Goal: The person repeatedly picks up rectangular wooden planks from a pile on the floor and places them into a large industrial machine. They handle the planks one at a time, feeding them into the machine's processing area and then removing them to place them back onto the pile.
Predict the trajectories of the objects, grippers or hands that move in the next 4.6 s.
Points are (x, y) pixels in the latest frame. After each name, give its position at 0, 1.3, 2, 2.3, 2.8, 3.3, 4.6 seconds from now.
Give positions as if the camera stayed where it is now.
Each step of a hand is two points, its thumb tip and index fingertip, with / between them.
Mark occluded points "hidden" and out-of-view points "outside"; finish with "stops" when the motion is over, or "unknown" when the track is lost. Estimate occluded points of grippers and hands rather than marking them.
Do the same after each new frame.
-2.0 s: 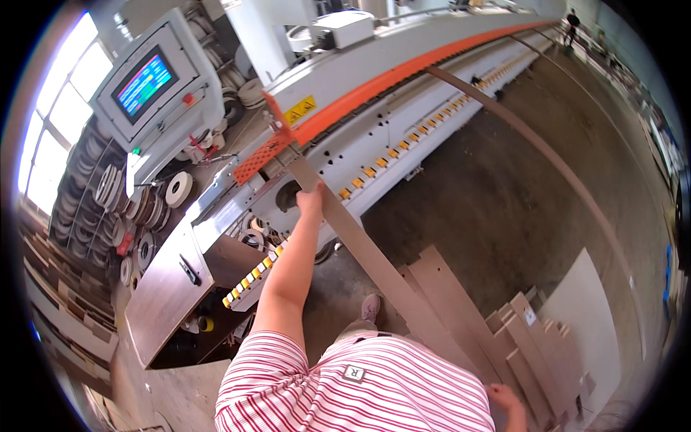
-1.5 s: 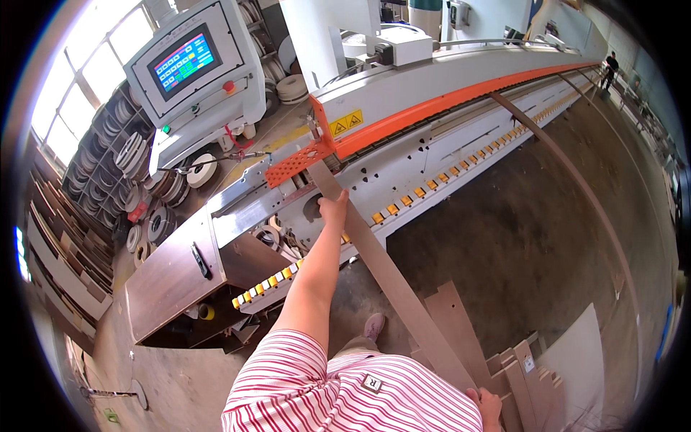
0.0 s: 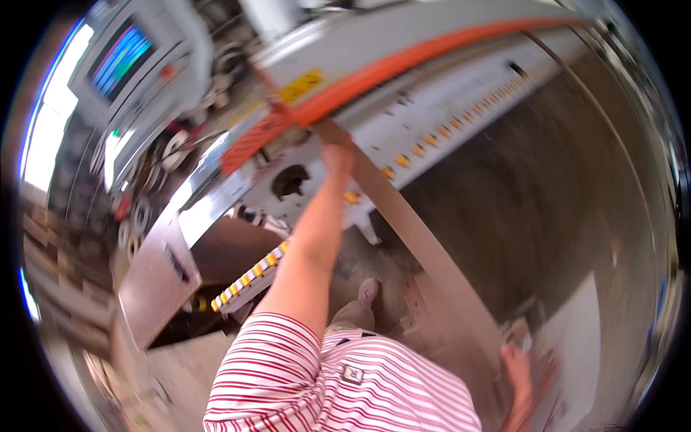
long brown wooden plank: (432, 255) (615, 223) stops
long brown plank with label: hidden (457, 402) (450, 369) (390, 286) (385, 274) (385, 267) (602, 165)
left hand: (348, 138)/(339, 144) (424, 327)/(429, 323) (411, 302)/(415, 298) (327, 191)/(333, 193) (316, 170)/(303, 177) (310, 163)/(298, 173) (402, 282)/(404, 269)
right hand: (501, 349)/(504, 354) (433, 360)/(454, 345) (416, 339)/(444, 308) (442, 398)/(449, 396) (439, 358)/(444, 367) (442, 345)/(448, 356) outside

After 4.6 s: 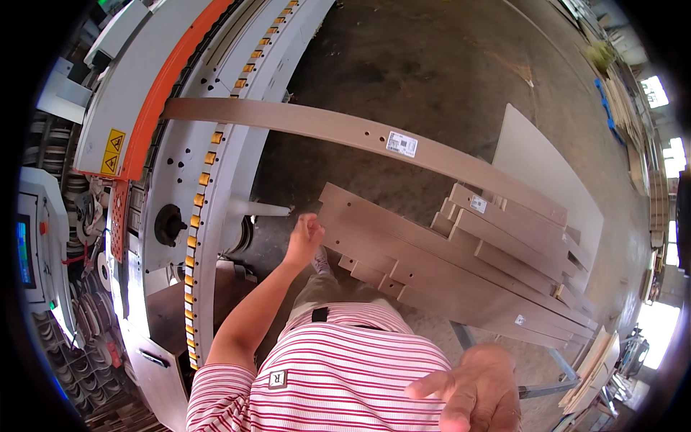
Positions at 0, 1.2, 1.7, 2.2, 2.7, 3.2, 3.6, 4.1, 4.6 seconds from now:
medium brown plank with label: hidden (512, 268) (499, 275) (327, 259) (259, 232) (246, 222) (250, 210) outside outside
medium brown plank with end label: (515, 225) (515, 225) (515, 225) (515, 225) (515, 225) (515, 225) (515, 225) (515, 225) (510, 241)
left hand: (320, 228)/(313, 215) (284, 262)/(281, 256) (398, 255)/(396, 241) (216, 212)/(221, 214) (182, 190)/(189, 193) (171, 184)/(179, 197) (172, 174)/(183, 187) (180, 187)/(177, 182) (289, 267)/(290, 264)
right hand: outside (467, 230)/(471, 222) (424, 241)/(423, 232) (417, 286)/(422, 276) (327, 251)/(341, 249) (305, 238)/(322, 238) (310, 219)/(328, 222) (388, 186)/(393, 175) (454, 230)/(457, 210)

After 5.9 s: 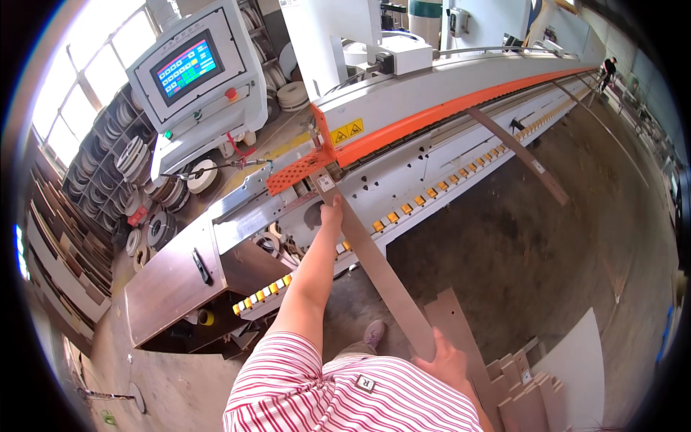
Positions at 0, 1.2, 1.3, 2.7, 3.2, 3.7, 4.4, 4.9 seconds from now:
medium brown plank with end label: (378, 270) (427, 248) (434, 250) (576, 135) stops
short brown plank with holes: hidden hidden hidden (541, 416) (454, 298) (342, 250) (338, 212) (383, 200)
left hand: (338, 196)/(331, 206) (369, 179)/(369, 181) (370, 179)/(369, 179) (478, 354)/(489, 339) (436, 238)/(434, 238) (331, 210)/(334, 214) (324, 194)/(324, 210) (355, 177)/(351, 188)
right hand: (417, 360)/(438, 329) (462, 308)/(472, 284) (463, 308)/(473, 286) (483, 375)/(503, 339) (453, 352)/(458, 343) (397, 314)/(391, 311) (385, 278)/(379, 281) (417, 254)/(411, 258)

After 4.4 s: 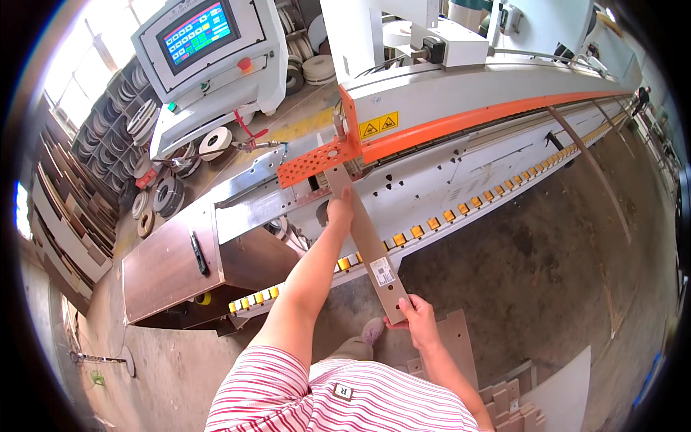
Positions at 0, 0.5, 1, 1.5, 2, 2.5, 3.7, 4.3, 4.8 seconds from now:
short brown plank with holes: (369, 246) (413, 233) (607, 117) stops
short brown plank with holes: hidden hidden outside outside outside outside (378, 272) (361, 249) (371, 245)
left hand: (347, 186)/(343, 202) (384, 171)/(377, 182) (396, 249)/(395, 236) (338, 327)/(342, 321) (342, 340)/(341, 334) (380, 344)/(378, 340) (355, 203)/(355, 209) (341, 186)/(340, 196) (347, 180)/(341, 193)
right hand: (402, 300)/(394, 301) (442, 279)/(434, 281) (496, 383)/(509, 378) (517, 406)/(531, 406) (474, 425)/(481, 429) outside/(484, 431) (422, 327)/(417, 321) (426, 317)/(411, 316) (448, 313)/(418, 309)

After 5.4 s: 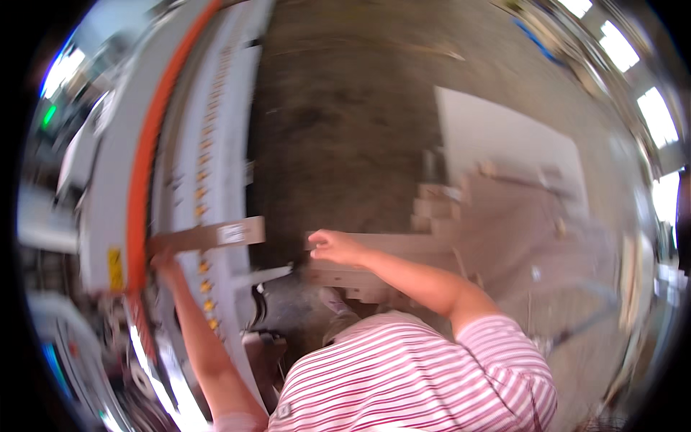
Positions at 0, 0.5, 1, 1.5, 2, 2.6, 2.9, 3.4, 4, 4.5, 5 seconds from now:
short brown plank with holes: hidden (512, 244) (509, 237) (489, 236) (329, 260) (241, 298) (224, 290) (225, 297) (233, 254) (221, 31) (221, 31)
short brown plank with holes: (529, 253) (529, 253) (529, 253) (529, 253) (529, 253) (529, 253) (529, 253) (529, 253) (529, 253) (529, 253) (507, 265)
left hand: (171, 247)/(165, 245) (288, 313)/(278, 301) (312, 320)/(303, 309) (332, 321)/(325, 313) (304, 270)/(308, 263) (171, 298)/(178, 294) (170, 294)/(178, 291) (167, 296)/(179, 301) (164, 261)/(172, 266) (192, 269)/(184, 264) (337, 301)/(330, 288)
right hand: (322, 251)/(317, 235) (463, 276)/(457, 249) (458, 260)/(465, 235) (441, 258)/(439, 237) (335, 269)/(332, 264) (309, 304)/(310, 305) (291, 301)/(288, 301) (286, 303)/(281, 312) (281, 257)/(272, 270) (431, 264)/(431, 253) (424, 284)/(411, 267)

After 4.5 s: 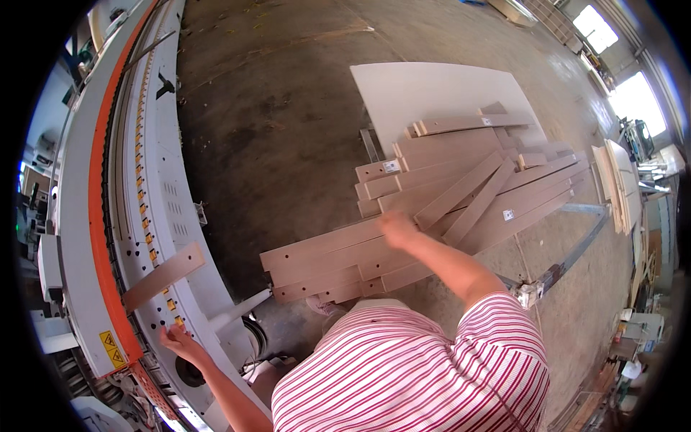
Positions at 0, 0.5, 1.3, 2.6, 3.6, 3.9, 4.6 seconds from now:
short brown plank with holes: (459, 190) (439, 211) (223, 410) (147, 390) (152, 278) stops
short brown plank with holes: (480, 202) (480, 202) hidden hidden (468, 180) (436, 150) (236, 387)
left hand: (172, 327)/(165, 326) (301, 306)/(290, 297) (182, 373)/(189, 369) (158, 349)/(161, 334) (242, 333)/(237, 330) (253, 316)/(255, 312) (199, 378)/(202, 376)
right hand: (384, 236)/(380, 226) (379, 259)/(361, 247) (329, 292)/(323, 291) (232, 308)/(232, 309) (441, 200)/(441, 195) (412, 216)/(395, 191) (302, 331)/(300, 327)

